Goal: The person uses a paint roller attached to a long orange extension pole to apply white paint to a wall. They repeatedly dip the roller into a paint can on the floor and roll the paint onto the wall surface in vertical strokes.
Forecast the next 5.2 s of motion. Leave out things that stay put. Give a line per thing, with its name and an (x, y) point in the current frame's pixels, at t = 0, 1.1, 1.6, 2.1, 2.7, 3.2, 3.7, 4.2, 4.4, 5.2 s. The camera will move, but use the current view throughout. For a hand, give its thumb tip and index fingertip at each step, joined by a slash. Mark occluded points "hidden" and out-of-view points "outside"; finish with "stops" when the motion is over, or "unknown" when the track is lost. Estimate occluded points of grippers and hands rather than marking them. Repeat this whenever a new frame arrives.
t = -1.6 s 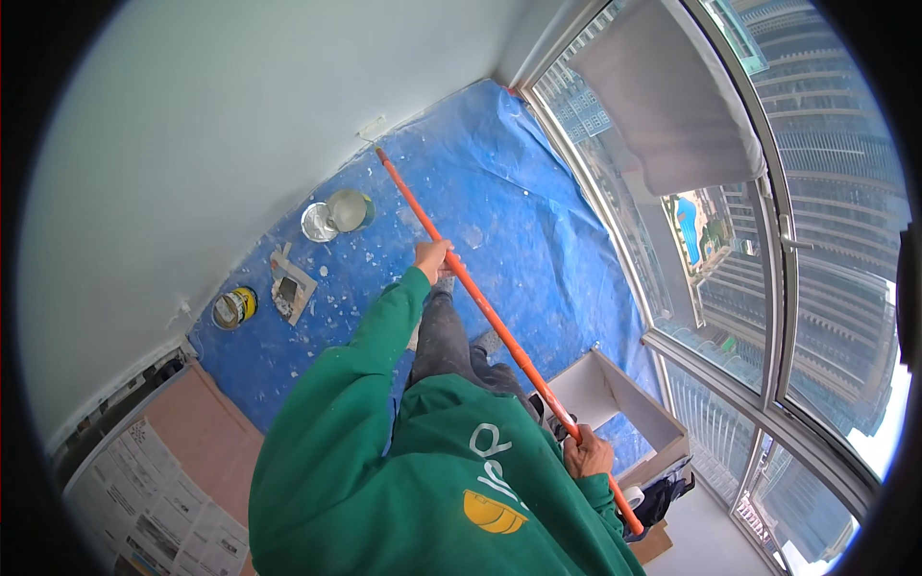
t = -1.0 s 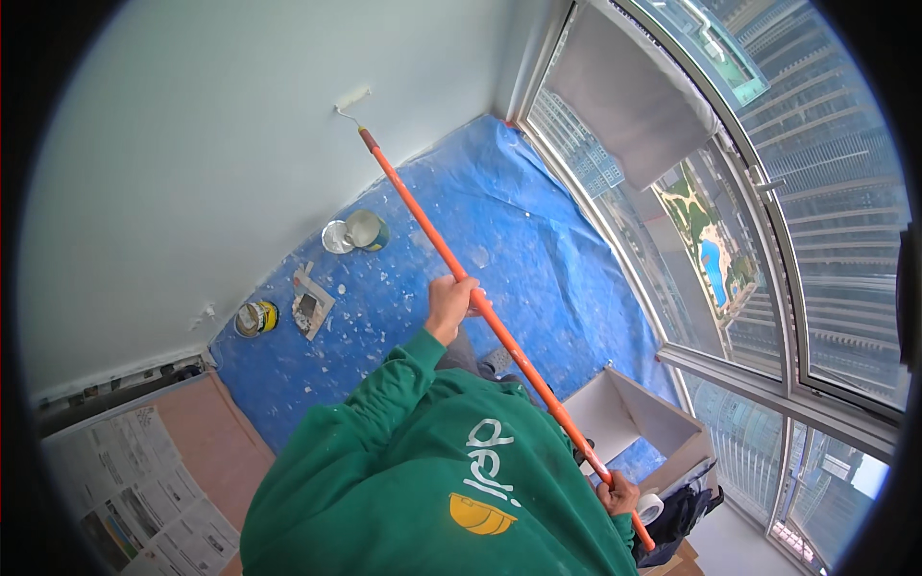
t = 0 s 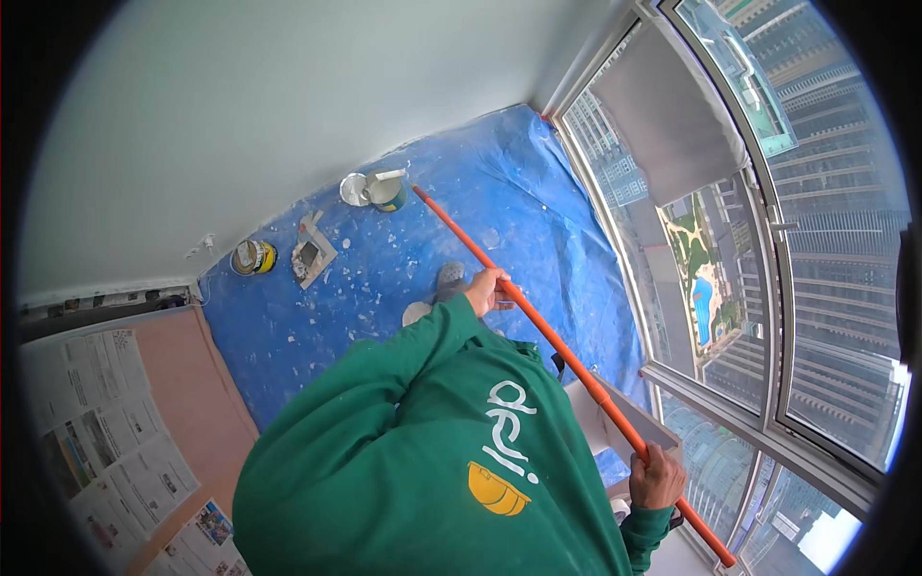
paint roller on orange extension pole: (547, 331) (513, 246) (513, 254) (495, 242) (485, 254) (492, 256) (493, 261) (494, 258) (485, 258) (523, 301)
left hand: (506, 277)/(508, 281) (456, 208)/(459, 210) (443, 208)/(445, 213) (441, 208)/(445, 211) (441, 215)/(443, 220) (440, 216)/(443, 221) (444, 221)/(448, 225) (440, 216)/(440, 218) (437, 216)/(435, 219) (455, 236)/(451, 238)
right hand: (643, 455)/(649, 449) (574, 292)/(574, 269) (549, 285)/(551, 260) (543, 285)/(538, 255) (522, 293)/(525, 269) (533, 297)/(530, 270) (542, 316)/(541, 283) (530, 295)/(530, 266) (514, 292)/(515, 265) (602, 371)/(600, 353)

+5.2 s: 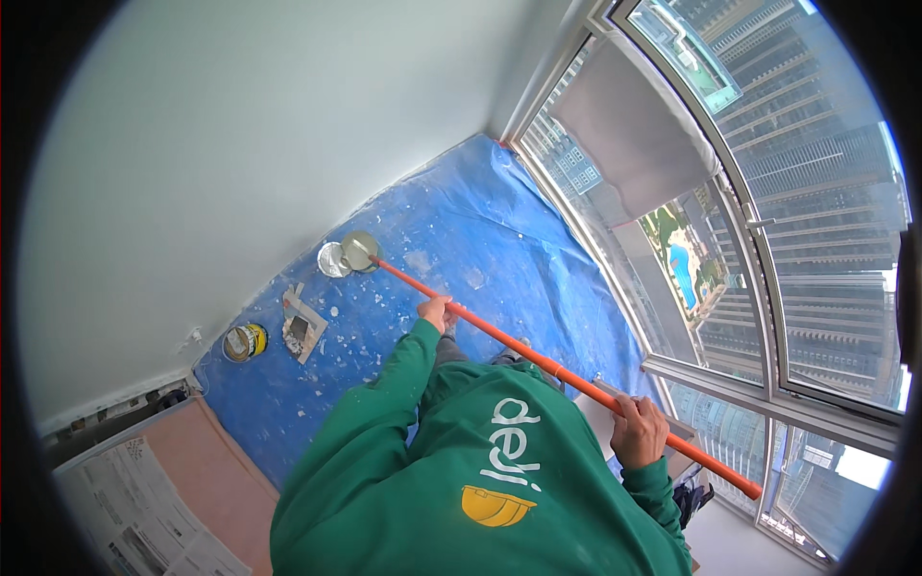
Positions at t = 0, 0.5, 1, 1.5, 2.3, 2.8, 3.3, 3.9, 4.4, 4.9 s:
paint roller on orange extension pole: (533, 356) (545, 360) (558, 350) (567, 352) (530, 286) (593, 163) (577, 166) (661, 37) hidden hidden
left hand: (448, 296)/(445, 298) (467, 311)/(465, 311) (481, 306)/(478, 305) (486, 302)/(483, 301) (566, 307)/(558, 308) (643, 184)/(632, 184) (591, 155)/(591, 166) (680, 26)/(661, 39) unknown
right hand: (621, 413)/(617, 399) (622, 409)/(622, 398) (642, 404)/(644, 391) (653, 409)/(654, 398) (645, 429)/(650, 419) (632, 394)/(629, 394) (625, 380)/(618, 370) (634, 323)/(635, 306) (721, 224)/(718, 200) (761, 223)/(757, 192)

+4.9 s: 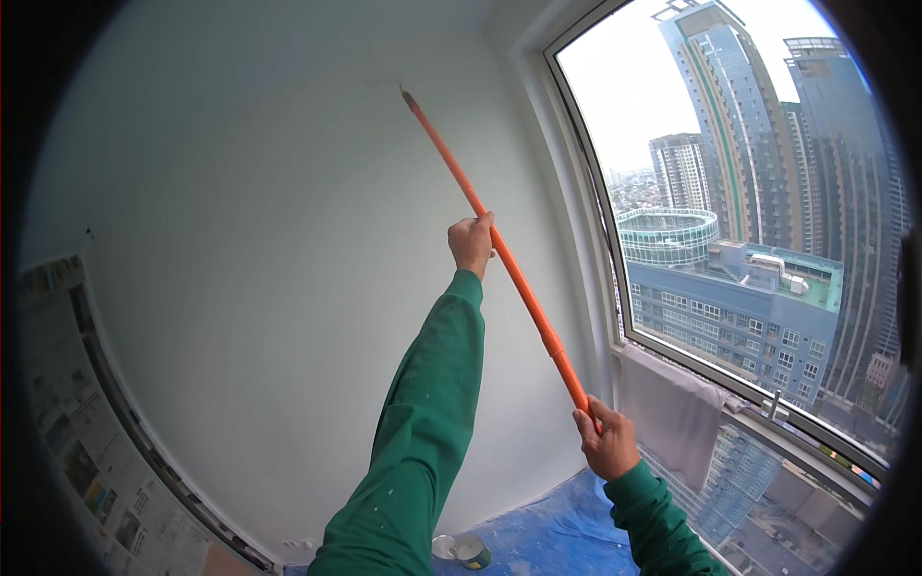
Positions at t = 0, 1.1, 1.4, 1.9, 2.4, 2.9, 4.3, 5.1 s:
paint roller on orange extension pole: (501, 248) (586, 520) (579, 528) (574, 535) (570, 536) (575, 541) (545, 394) (590, 470)
left hand: (488, 213)/(492, 230) (585, 506)/(589, 517) (583, 520)/(589, 530) (580, 531)/(580, 539) (570, 530)/(571, 538) (579, 533)/(579, 541) (547, 408)/(557, 416) outside
right hand: (580, 414)/(584, 400) outside outside outside outside outside outside outside

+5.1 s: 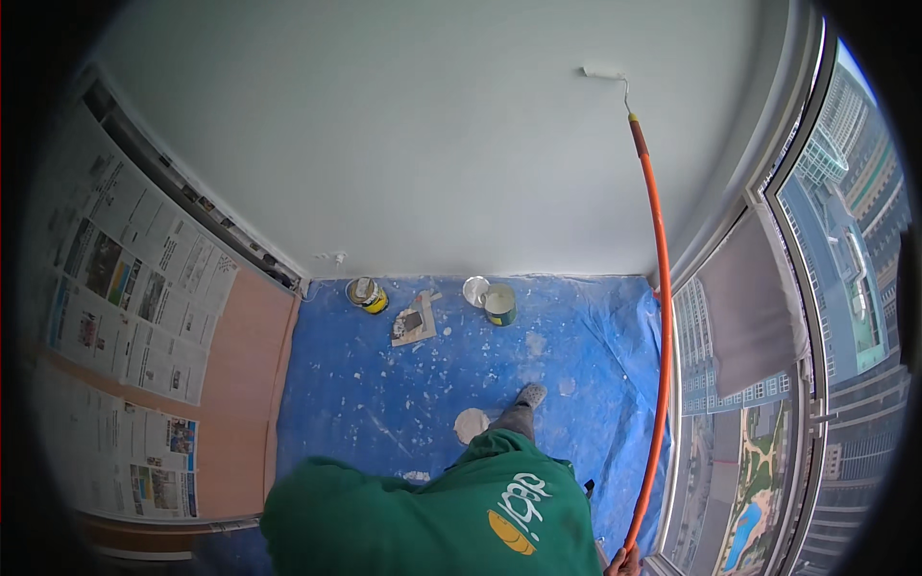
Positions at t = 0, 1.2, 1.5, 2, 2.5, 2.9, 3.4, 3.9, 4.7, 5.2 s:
paint roller on orange extension pole: (666, 302) (606, 377) (604, 372) (607, 367) (624, 377) (643, 369) (664, 321) (711, 216) (626, 374) (607, 399)
left hand: (444, 485)/(433, 493) (429, 472)/(421, 483) (428, 475)/(419, 486) (429, 471)/(420, 481) (443, 454)/(433, 462) (520, 381)/(510, 385) (662, 342)/(663, 351) (723, 209)/(718, 227) (633, 363)/(630, 375) (609, 375)/(608, 384)
right hand: (620, 550)/(627, 547) (603, 507)/(607, 508) (608, 477)/(610, 480) (616, 462)/(614, 467) (622, 527)/(622, 528) (631, 552)/(633, 549) (624, 543)/(626, 539) (660, 486)/(662, 479) (599, 555)/(603, 552) (596, 547)/(602, 544)

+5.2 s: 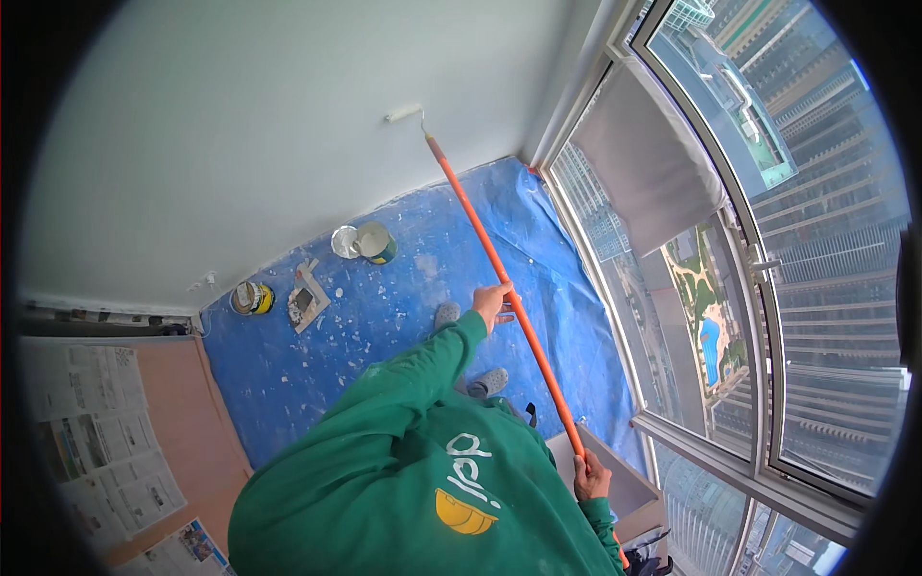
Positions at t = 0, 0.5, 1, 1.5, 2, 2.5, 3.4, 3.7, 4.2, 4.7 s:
paint roller on orange extension pole: (519, 310) (488, 283) (476, 267) (496, 288) (507, 249) (488, 203) (474, 224) (484, 132) outside (529, 15)
left hand: (510, 283)/(514, 291) (487, 261)/(484, 270) (478, 239)/(470, 256) (508, 288)/(503, 295) (528, 284)/(526, 292) (509, 249)/(505, 245) (498, 271)/(493, 273) (508, 170)/(503, 176) unknown
right hand: (579, 458)/(583, 451) (548, 405)/(552, 405) (526, 364)/(530, 367) (567, 458)/(570, 454) (570, 458)/(572, 451) (558, 439)/(560, 430) (544, 448)/(546, 439) (548, 403)/(548, 395) (550, 323)/(559, 284) (569, 351)/(573, 331)

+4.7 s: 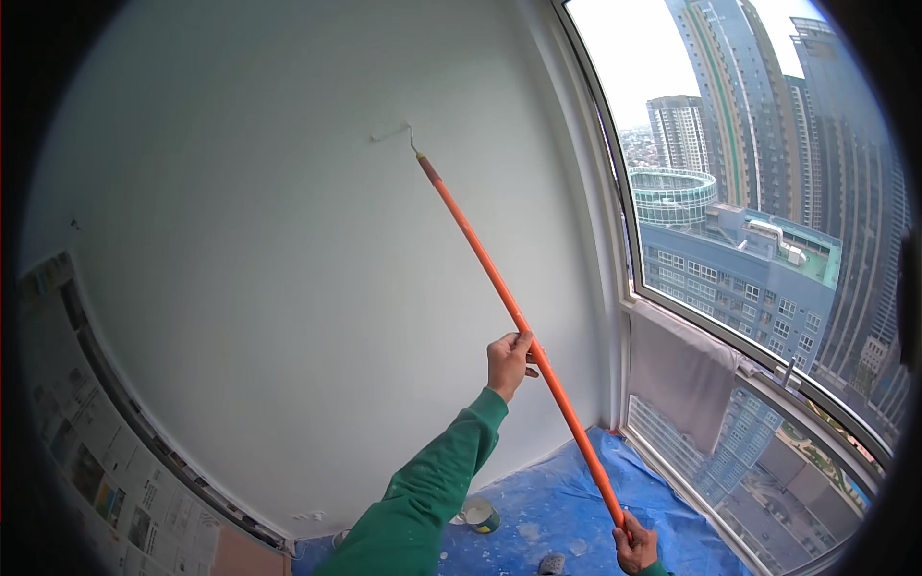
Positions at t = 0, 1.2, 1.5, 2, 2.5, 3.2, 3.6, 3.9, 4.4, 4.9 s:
paint roller on orange extension pole: (524, 330) (469, 175) (485, 219) (541, 363) (564, 445) (563, 339) (548, 227) (526, 183) (523, 166) (564, 310)
left hand: (529, 331)/(539, 345) (449, 123)/(457, 144) (461, 154)/(458, 175) (534, 332)/(533, 345) (571, 432)/(569, 449) (561, 309)/(560, 330) (525, 176)/(530, 195) (503, 134)/(508, 155) (493, 110)/(497, 131) (527, 228)/(533, 250)
right hand: (619, 528)/(620, 513) (551, 365)/(547, 358) (573, 422)/(573, 411) outside/(648, 571) outside (661, 554)/(660, 554) (659, 445)/(657, 457) (621, 367)/(621, 384) (614, 336)/(614, 357) (665, 527)/(668, 538)

